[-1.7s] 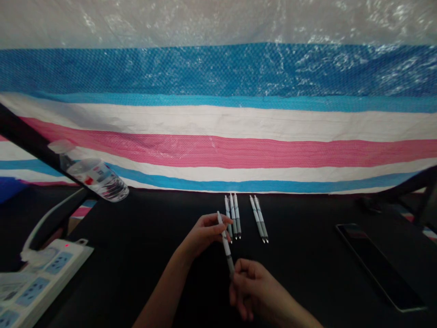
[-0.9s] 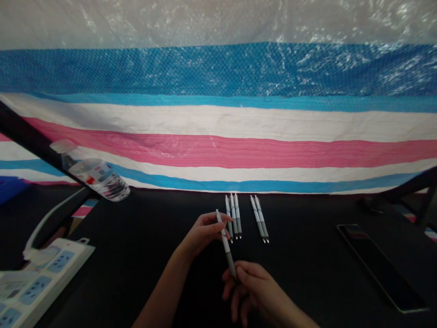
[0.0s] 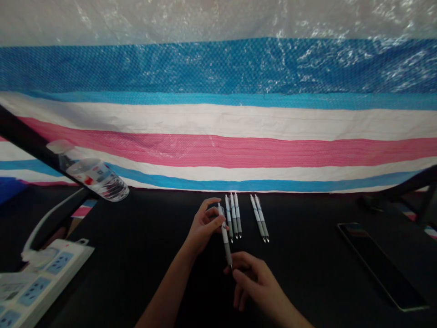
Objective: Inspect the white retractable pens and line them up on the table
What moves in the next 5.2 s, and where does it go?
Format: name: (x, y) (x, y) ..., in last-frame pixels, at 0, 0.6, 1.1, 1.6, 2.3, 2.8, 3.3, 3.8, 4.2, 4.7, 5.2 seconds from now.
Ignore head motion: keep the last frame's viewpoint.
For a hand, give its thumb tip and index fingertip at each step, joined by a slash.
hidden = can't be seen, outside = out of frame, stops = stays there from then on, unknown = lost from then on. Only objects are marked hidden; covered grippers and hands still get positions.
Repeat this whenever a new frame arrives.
white pen with grey grip: (225, 236) (227, 237) (223, 234) (220, 222) (224, 223) stops
white pen with grey grip: (257, 218) (257, 218) (257, 218) (257, 218) (257, 218) (257, 218) (260, 225) (268, 244) (252, 270) (240, 270) (234, 269)
left hand: (226, 217)/(220, 202) (225, 216)/(219, 206) (222, 213)/(216, 201) (218, 209)/(212, 195) (218, 227)/(223, 228) (219, 223)/(228, 220) (224, 228)/(233, 224) (220, 260)/(221, 242) (232, 274)/(230, 254) (221, 261)/(220, 263) (213, 256)/(212, 263)
right hand: (230, 270)/(225, 266) (236, 278)/(225, 267) (235, 275)/(226, 265) (230, 275)/(225, 275) (258, 240)/(252, 236) (260, 237)/(258, 230) (261, 239)/(264, 242) (281, 256)/(280, 259) (278, 249)/(278, 275) (263, 258)/(258, 284) (252, 274)/(248, 266)

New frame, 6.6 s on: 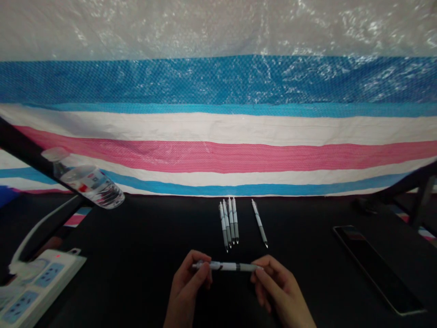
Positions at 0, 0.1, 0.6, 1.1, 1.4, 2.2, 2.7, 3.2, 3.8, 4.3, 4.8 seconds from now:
white pen with grey grip: (229, 266) (227, 265) (216, 259) (229, 269) (230, 273) (226, 271) (225, 271) (218, 266) (216, 265) (217, 275) (215, 272)
left hand: (208, 260)/(209, 266) (206, 259)/(206, 263) (194, 254)/(194, 257) (208, 261)/(209, 265) (211, 263)/(212, 265) (207, 260)/(210, 262) (206, 260)/(210, 261) (211, 261)/(212, 251) (206, 257)/(199, 237) (215, 259)/(206, 239) (213, 257)/(201, 235)
right hand: (256, 267)/(251, 275) (260, 267)/(255, 267) (274, 263)/(270, 263) (257, 273)/(250, 267) (259, 272)/(258, 307) (249, 279)/(247, 296) (249, 280)/(250, 303) (242, 282)/(233, 290) (238, 281)/(237, 305) (239, 284)/(233, 297) (242, 281)/(235, 293)

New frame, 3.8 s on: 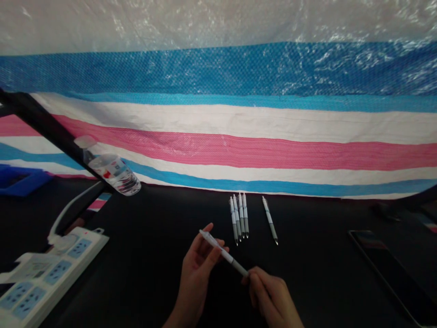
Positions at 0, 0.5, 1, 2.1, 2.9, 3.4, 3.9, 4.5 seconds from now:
white pen with grey grip: (227, 255) (228, 264) (226, 261) (228, 218) stops
white pen with grey grip: (270, 220) (270, 220) (270, 220) (270, 220) (277, 229) (254, 265) (244, 269) (240, 265)
left hand: (218, 246)/(210, 227) (227, 249)/(217, 229) (225, 247)/(213, 226) (228, 206)/(226, 194) (217, 244)/(218, 231) (236, 261)/(233, 259) (226, 261)/(223, 269) (222, 262)/(221, 262)
right hand: (249, 272)/(246, 295) (249, 274)/(242, 287) (252, 272)/(244, 283) (266, 260)/(256, 260) (280, 244)/(276, 242) (275, 262)/(274, 270) (263, 272)/(256, 267) (268, 263)/(261, 271)

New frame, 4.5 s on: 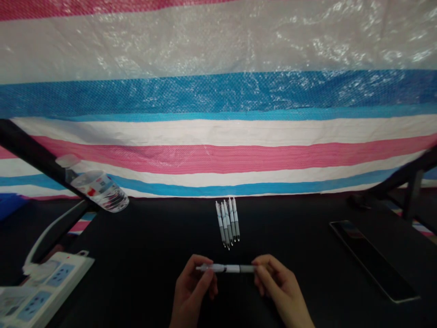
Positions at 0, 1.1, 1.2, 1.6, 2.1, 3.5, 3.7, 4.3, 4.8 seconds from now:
right hand: (257, 263)/(252, 272) (259, 260)/(253, 284) (256, 262)/(255, 284) (254, 265)/(252, 278) (256, 261)/(257, 282) (251, 272)/(246, 270) (249, 276)/(246, 281) (255, 270)/(253, 291) (254, 274)/(247, 267)

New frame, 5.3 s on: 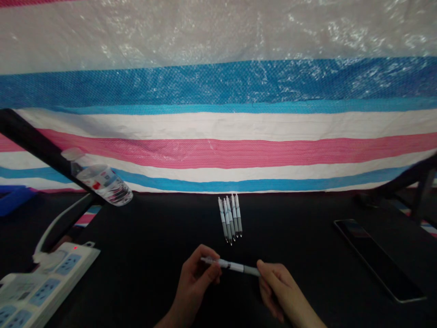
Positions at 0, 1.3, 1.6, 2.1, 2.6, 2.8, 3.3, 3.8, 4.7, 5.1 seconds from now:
white pen with grey grip: (227, 220) (227, 220) (227, 220) (227, 220) (227, 220) (227, 220) (227, 220) (229, 220) (235, 218) (242, 218)
white pen with grey grip: (223, 220) (223, 220) (223, 220) (223, 220) (223, 220) (223, 220) (223, 220) (227, 218) (234, 217) (238, 218)
white pen with grey grip: (234, 266) (223, 265) (221, 263) (221, 264) (217, 227) (217, 216) (218, 216) (223, 215) (231, 216) (236, 218)
white pen with grey grip: (231, 218) (231, 218) (231, 218) (231, 218) (231, 218) (231, 218) (231, 218) (233, 217) (239, 217) (245, 218)
white pen with grey grip: (235, 216) (235, 216) (235, 216) (235, 216) (235, 216) (235, 216) (235, 216) (240, 217) (246, 215) (251, 217)
white pen with grey grip: (238, 215) (238, 215) (238, 215) (238, 215) (238, 215) (238, 215) (238, 215) (244, 216) (250, 214) (255, 216)
left hand: (220, 261)/(218, 263) (225, 252)/(216, 230) (222, 250)/(212, 227) (220, 247)/(210, 227) (218, 217)/(212, 200) (216, 212)/(211, 196) (222, 245)/(224, 217) (233, 242)/(235, 220) (232, 241)/(238, 226) (234, 245)/(247, 235)
right hand: (255, 260)/(263, 292) (244, 274)/(237, 286) (243, 273)/(238, 282) (243, 273)/(238, 283) (246, 266)/(240, 275) (246, 266)/(241, 275) (250, 245)/(241, 234) (252, 242)/(242, 226) (254, 241)/(242, 223) (259, 242)/(247, 227)

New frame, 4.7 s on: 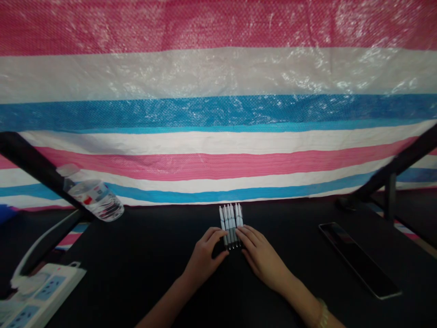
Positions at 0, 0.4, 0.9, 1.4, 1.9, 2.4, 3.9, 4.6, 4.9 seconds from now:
white pen with grey grip: (225, 227) (229, 227) (232, 228) (232, 228) (232, 229) (232, 229) (223, 250) (224, 252) (225, 253)
white pen with grey grip: (223, 226) (228, 227) (230, 228) (231, 228) (231, 229) (232, 228) (223, 250) (224, 252) (225, 253)
white pen with grey grip: (230, 226) (236, 226) (238, 227) stops
left hand: (225, 251)/(230, 236) (226, 256)/(238, 244) (224, 253)/(238, 245) (224, 255)/(241, 249) (223, 254)/(240, 246) (224, 253)/(239, 237) (222, 238)/(221, 226) (225, 244)/(225, 241) (227, 244)/(227, 243)
right hand: (246, 249)/(234, 232) (250, 250)/(239, 236) (252, 249)/(241, 237) (252, 246)/(242, 234) (253, 246)/(243, 233) (257, 242)/(249, 232) (235, 271)/(232, 294) (229, 277)/(229, 292) (227, 282)/(232, 294)

